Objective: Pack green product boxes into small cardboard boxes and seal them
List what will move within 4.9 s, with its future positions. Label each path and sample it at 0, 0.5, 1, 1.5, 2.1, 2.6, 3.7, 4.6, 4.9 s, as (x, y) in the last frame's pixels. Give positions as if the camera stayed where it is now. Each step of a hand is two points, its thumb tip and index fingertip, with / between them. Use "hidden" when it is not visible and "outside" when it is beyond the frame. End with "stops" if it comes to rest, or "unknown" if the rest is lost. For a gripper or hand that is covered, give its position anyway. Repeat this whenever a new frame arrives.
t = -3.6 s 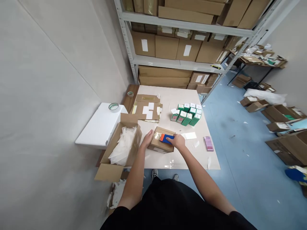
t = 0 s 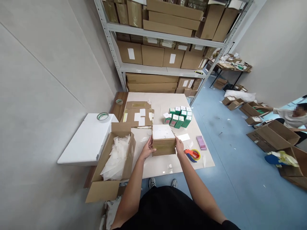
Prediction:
white shipping label: (179, 138) (179, 138) (179, 138) (177, 138) (179, 138) (192, 132) (197, 128) (189, 120) (190, 120)
left hand: (157, 148)/(151, 136) (156, 143)/(152, 138) (171, 139)/(170, 134) unknown
right hand: (175, 138)/(173, 140) (176, 138)/(174, 136) (184, 136)/(184, 133) (183, 143)/(180, 139) (183, 141)/(181, 137) (199, 131)/(197, 131) (205, 128)/(204, 129) (198, 127)/(196, 127) (198, 127)/(195, 127)

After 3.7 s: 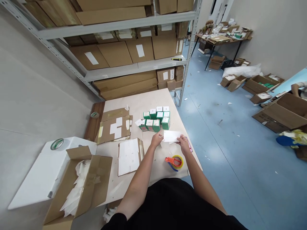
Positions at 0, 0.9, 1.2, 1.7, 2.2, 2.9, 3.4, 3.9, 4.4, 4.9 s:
white shipping label: (171, 136) (150, 135) (150, 135) (151, 135) (159, 142) (157, 143) (148, 148) (77, 176) outside outside
translucent label backing paper: hidden hidden hidden hidden hidden hidden hidden (111, 165) (69, 188) (40, 224)
left hand: (164, 135)/(163, 131) (152, 141)/(152, 140) (151, 141)/(151, 140) (153, 141)/(152, 139) (160, 142)/(161, 141) (159, 144)/(160, 142) (146, 148)/(149, 150) (68, 186)/(79, 183) outside outside
right hand: (177, 137)/(178, 137) (161, 141)/(160, 141) (160, 142)/(159, 141) (160, 142)/(160, 143) (159, 142)/(159, 143) (161, 144)/(161, 145) (154, 149)/(154, 145) (119, 165)/(125, 166) (66, 192)/(75, 190) (36, 221)/(48, 213)

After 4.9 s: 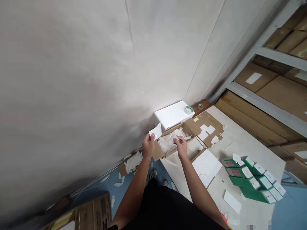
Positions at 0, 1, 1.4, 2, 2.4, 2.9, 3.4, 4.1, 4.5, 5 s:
white shipping label: (155, 132) (95, 171) (74, 183) (104, 170) (162, 166) (212, 167) (221, 159) (212, 151) (206, 154) (205, 154)
translucent label backing paper: (172, 141) (122, 169) hidden hidden hidden hidden hidden hidden hidden hidden
left hand: (153, 135)/(155, 137) (90, 175)/(96, 176) (73, 185)/(81, 187) (105, 173)/(109, 172) (161, 172)/(156, 160) (204, 174)/(197, 160) (213, 163)/(209, 154) (208, 152)/(208, 149) (199, 153)/(200, 152) (198, 153)/(199, 152)
right hand: (175, 138)/(175, 140) (126, 165)/(129, 167) unknown

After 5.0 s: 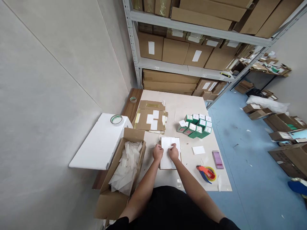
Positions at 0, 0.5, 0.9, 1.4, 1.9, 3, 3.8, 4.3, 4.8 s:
small taped cardboard box: (169, 155) (169, 153) (169, 152) (162, 151) (163, 151) (123, 213) outside outside outside
left hand: (161, 150)/(161, 147) (161, 151)/(161, 144) (167, 161)/(167, 152) (161, 162)/(156, 154) unknown
right hand: (170, 150)/(171, 146) (178, 151)/(179, 150) (177, 158)/(177, 156) (171, 156)/(174, 151) (173, 164)/(173, 153) outside/(155, 222) unknown

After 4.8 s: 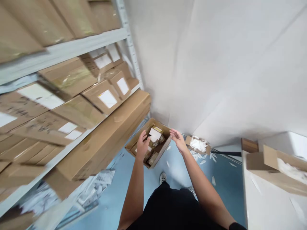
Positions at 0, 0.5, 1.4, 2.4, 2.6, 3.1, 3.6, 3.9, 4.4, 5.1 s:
left hand: (149, 137)/(145, 130) (228, 142)/(223, 133) outside outside outside outside outside unknown
right hand: (170, 137)/(170, 130) (254, 158)/(256, 152) outside outside outside outside outside outside outside outside

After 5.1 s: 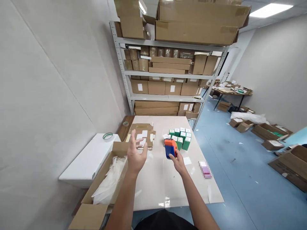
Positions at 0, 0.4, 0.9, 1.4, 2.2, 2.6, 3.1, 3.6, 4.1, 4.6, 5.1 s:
orange and blue tape dispenser: (170, 148) (134, 152) (94, 159) (85, 166) (86, 161) stops
green product box: (179, 143) (179, 143) (179, 143) (179, 143) (179, 143) (179, 143) (179, 140) (179, 147) (176, 152) (164, 159) (159, 173)
left hand: (147, 143)/(133, 130) (109, 157)/(97, 147) (53, 189)/(32, 186) (55, 184)/(49, 179) (157, 144)/(158, 140) (173, 144)/(174, 140) (179, 142)/(180, 139) (178, 146)/(176, 143) (175, 153)/(174, 154) (162, 164)/(161, 160) (157, 178)/(157, 172)
right hand: (170, 153)/(170, 150) (134, 158)/(135, 153) (91, 167)/(92, 161) (89, 170)/(87, 164) (170, 150)/(172, 144) (184, 146)/(186, 140) (185, 148)/(185, 143) (181, 148)/(182, 146) (179, 152)/(180, 154) (165, 164)/(167, 161) unknown

